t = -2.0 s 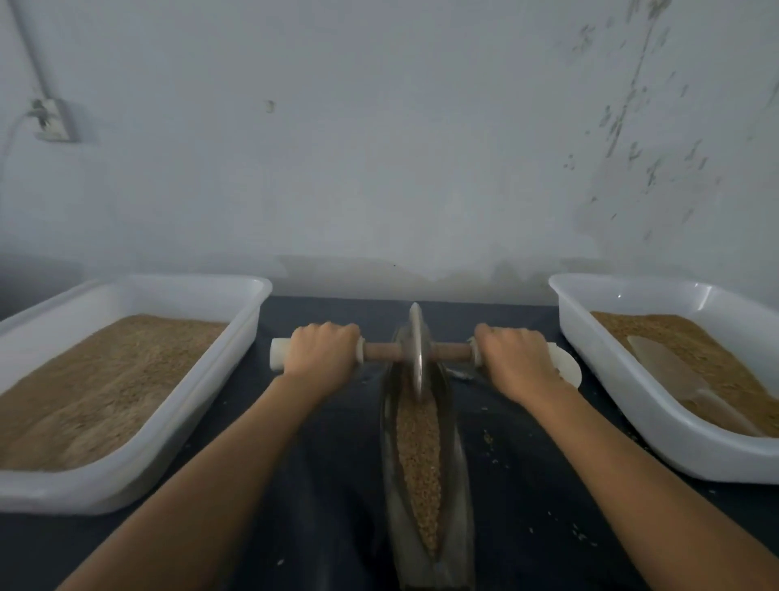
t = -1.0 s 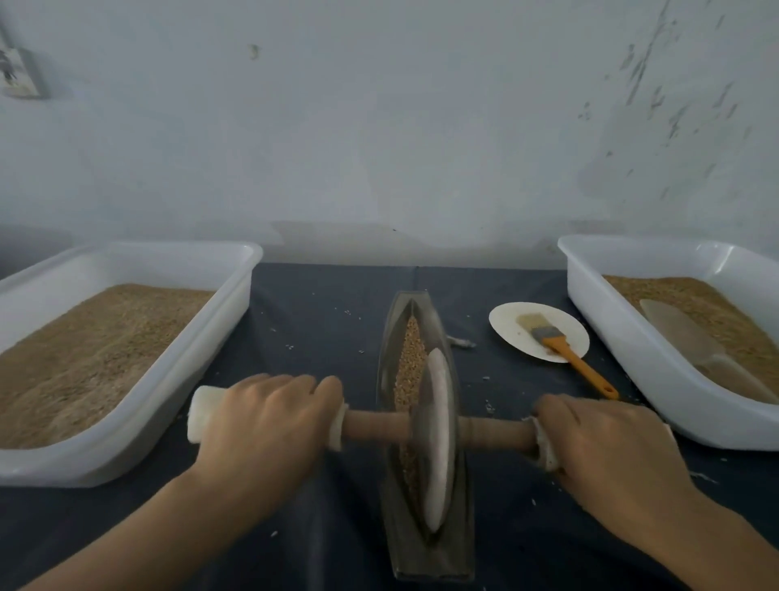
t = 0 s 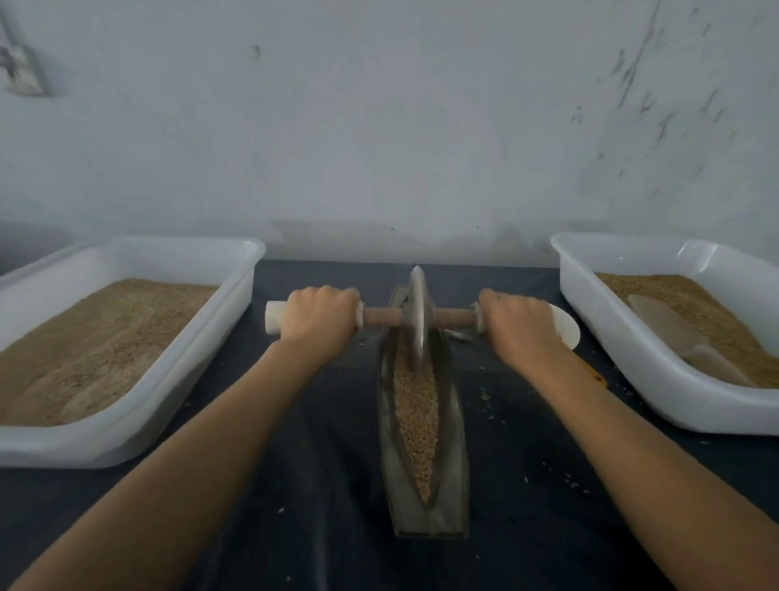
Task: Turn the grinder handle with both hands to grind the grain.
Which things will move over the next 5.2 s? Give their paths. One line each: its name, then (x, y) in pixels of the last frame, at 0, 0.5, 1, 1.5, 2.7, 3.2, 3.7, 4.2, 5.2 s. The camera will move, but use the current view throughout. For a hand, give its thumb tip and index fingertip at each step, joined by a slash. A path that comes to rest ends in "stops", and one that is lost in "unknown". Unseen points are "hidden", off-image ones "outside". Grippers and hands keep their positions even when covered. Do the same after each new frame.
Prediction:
metal grinding wheel with wooden handle: (417, 317) (419, 397) (422, 393) (417, 317) (429, 385) (426, 389) (402, 325) (422, 353) (418, 371)
left hand: (350, 315)/(345, 313) (318, 429)/(319, 402) (323, 404)/(323, 396) (360, 320)/(350, 313) (327, 387)/(327, 382) (329, 398)/(327, 389) (354, 336)/(342, 333) (353, 346)/(347, 337) (352, 379)/(343, 371)
right hand: (486, 320)/(492, 311) (527, 423)/(521, 393) (525, 429)/(516, 398) (471, 319)/(478, 308) (517, 415)/(520, 391) (532, 419)/(524, 396) (483, 316)/(476, 303) (485, 360)/(487, 348) (495, 388)/(496, 372)

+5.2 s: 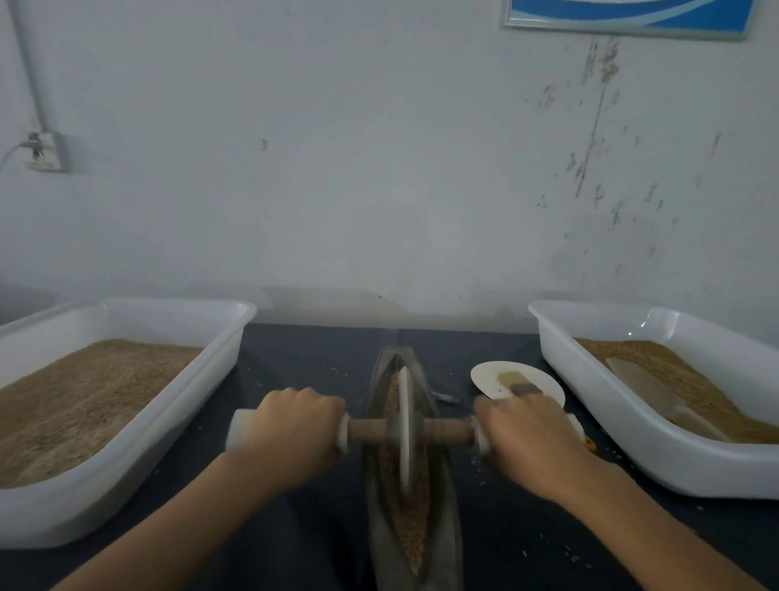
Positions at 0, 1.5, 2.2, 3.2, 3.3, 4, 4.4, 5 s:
metal grinding wheel with wooden handle: (405, 431) (412, 447) (413, 463) (400, 378) (400, 401) (410, 408) (408, 417) (415, 439)
left hand: (337, 441)/(329, 431) (333, 451)/(326, 436) (329, 454)/(318, 445) (341, 382)/(334, 377) (336, 402)/(327, 398) (336, 412)/(333, 400) (336, 406)/(328, 398) (334, 424)/(328, 414)
right hand: (484, 450)/(485, 432) (493, 460)/(488, 442) (507, 466)/(504, 450) (481, 386)/(476, 371) (489, 408)/(482, 391) (493, 429)/(493, 420) (499, 424)/(499, 413) (503, 448)/(504, 438)

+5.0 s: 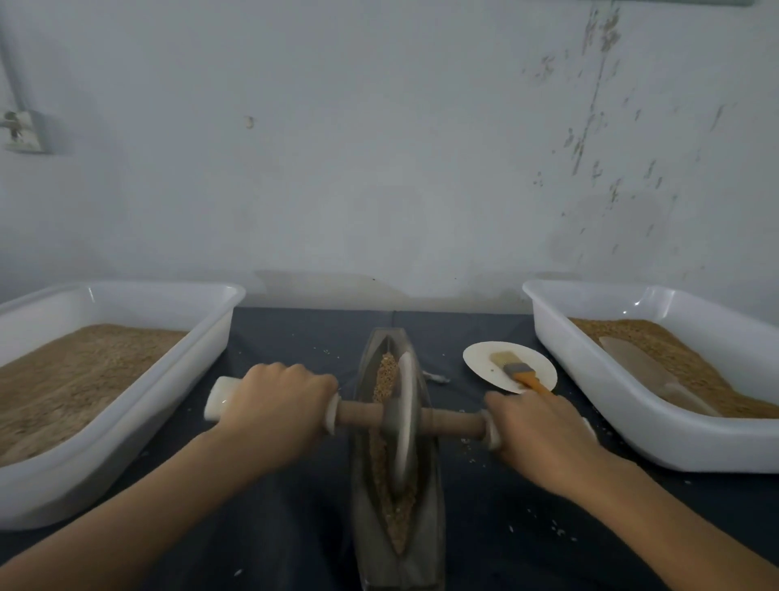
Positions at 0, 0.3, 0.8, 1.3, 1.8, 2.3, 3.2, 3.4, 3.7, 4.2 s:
metal grinding wheel with wooden handle: (404, 419) (394, 367) (395, 385) (402, 437) (390, 401) (387, 356) (394, 418) (395, 420) (394, 370) (396, 374)
left hand: (323, 405)/(316, 396) (335, 367)/(328, 358) (331, 377)/(323, 372) (316, 432)/(305, 423) (323, 410)/(316, 401) (338, 360)/(329, 359) (320, 427)/(311, 418) (325, 419)/(315, 413) (339, 372)/(332, 366) (338, 371)/(335, 362)
right hand: (493, 428)/(494, 418) (481, 374)/(478, 365) (484, 390)/(482, 377) (534, 482)/(521, 451) (507, 433)/(500, 414) (471, 351)/(469, 341) (510, 449)/(499, 424) (507, 433)/(496, 410) (477, 370)/(474, 362) (475, 381)/(476, 370)

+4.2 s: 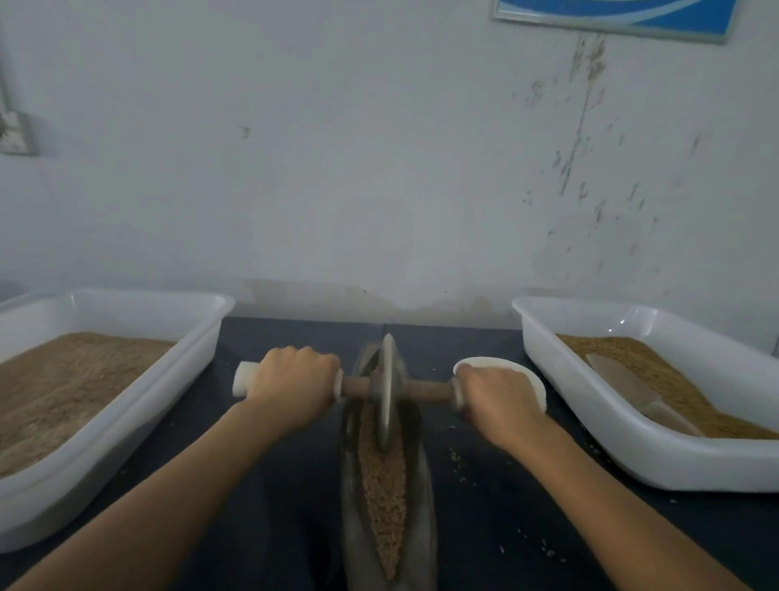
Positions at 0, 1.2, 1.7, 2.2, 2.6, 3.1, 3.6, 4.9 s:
metal grinding wheel with wooden handle: (387, 389) (385, 454) (379, 436) (388, 370) (390, 454) (374, 430) (377, 367) (375, 365)
left hand: (329, 385)/(326, 376) (318, 448)/(308, 435) (322, 438)/(315, 428) (335, 366)/(335, 358) (317, 444)/(318, 424) (316, 434)/(309, 427) (330, 378)/(323, 367) (331, 370)/(322, 364)
right hand: (465, 397)/(466, 386) (499, 488)/(493, 454) (486, 462)/(476, 434) (459, 386)/(459, 373) (486, 468)/(485, 448) (484, 452)/(474, 427) (451, 371)/(451, 360) (462, 368)/(458, 359)

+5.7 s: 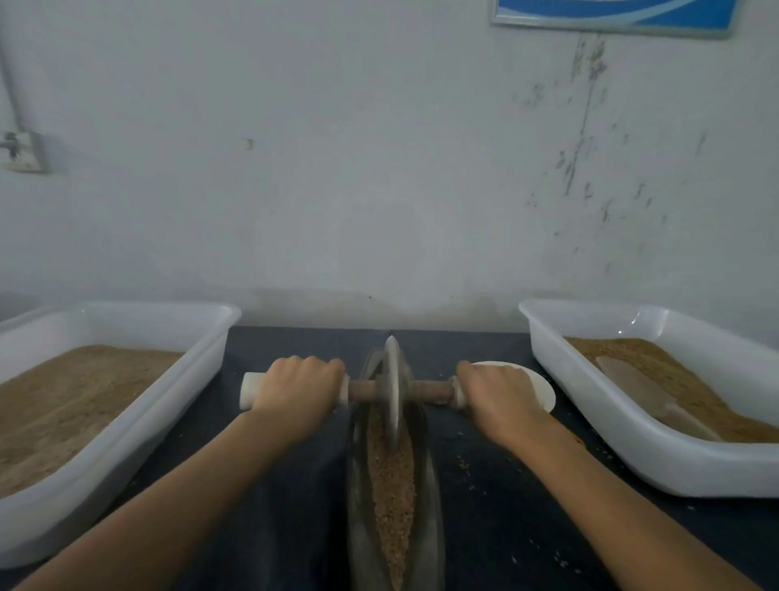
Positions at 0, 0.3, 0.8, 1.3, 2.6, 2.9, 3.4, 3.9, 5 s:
metal grinding wheel with wooden handle: (393, 391) (404, 471) (399, 437) (394, 375) (384, 375) (390, 460) (396, 389) (388, 405) (407, 466)
left hand: (331, 391)/(331, 381) (302, 503)/(313, 460) (327, 438)/(328, 417) (340, 375)/(336, 364) (341, 382)/(335, 377) (318, 485)/(316, 457) (339, 387)/(339, 368) (327, 403)/(323, 395) (308, 474)/(309, 442)
right hand: (467, 398)/(466, 383) (494, 474)/(498, 461) (492, 468)/(492, 445) (463, 386)/(467, 375) (459, 368)/(460, 359) (511, 498)/(501, 464) (465, 398)/(468, 393) (473, 398)/(471, 387) (500, 484)/(511, 476)

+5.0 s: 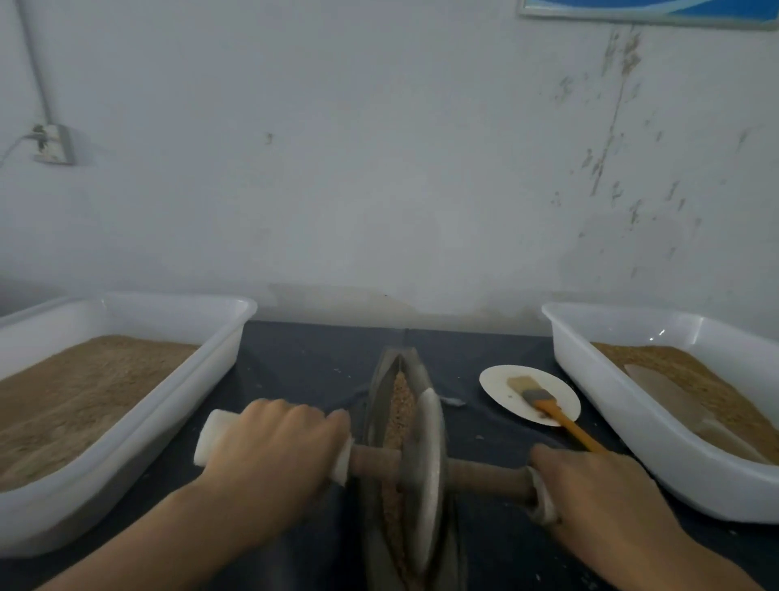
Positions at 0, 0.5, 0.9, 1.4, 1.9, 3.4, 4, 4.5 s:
metal grinding wheel with wooden handle: (425, 473) (411, 399) (404, 429) (401, 471) (396, 402) (404, 477) (399, 450) (413, 386)
left hand: (322, 475)/(325, 443) (344, 401)/(340, 387) (337, 424)/(331, 415) (322, 479)/(315, 468) (345, 417)/(340, 409) (334, 472)/(327, 466) (336, 456)/(335, 449) (353, 384)/(352, 369)
right hand: (523, 496)/(536, 489) (500, 422)/(502, 411) (504, 426)/(502, 414) (547, 498)/(524, 458) (491, 410)/(486, 398) (511, 481)/(508, 462) (488, 461)/(479, 439) (477, 403)/(478, 392)

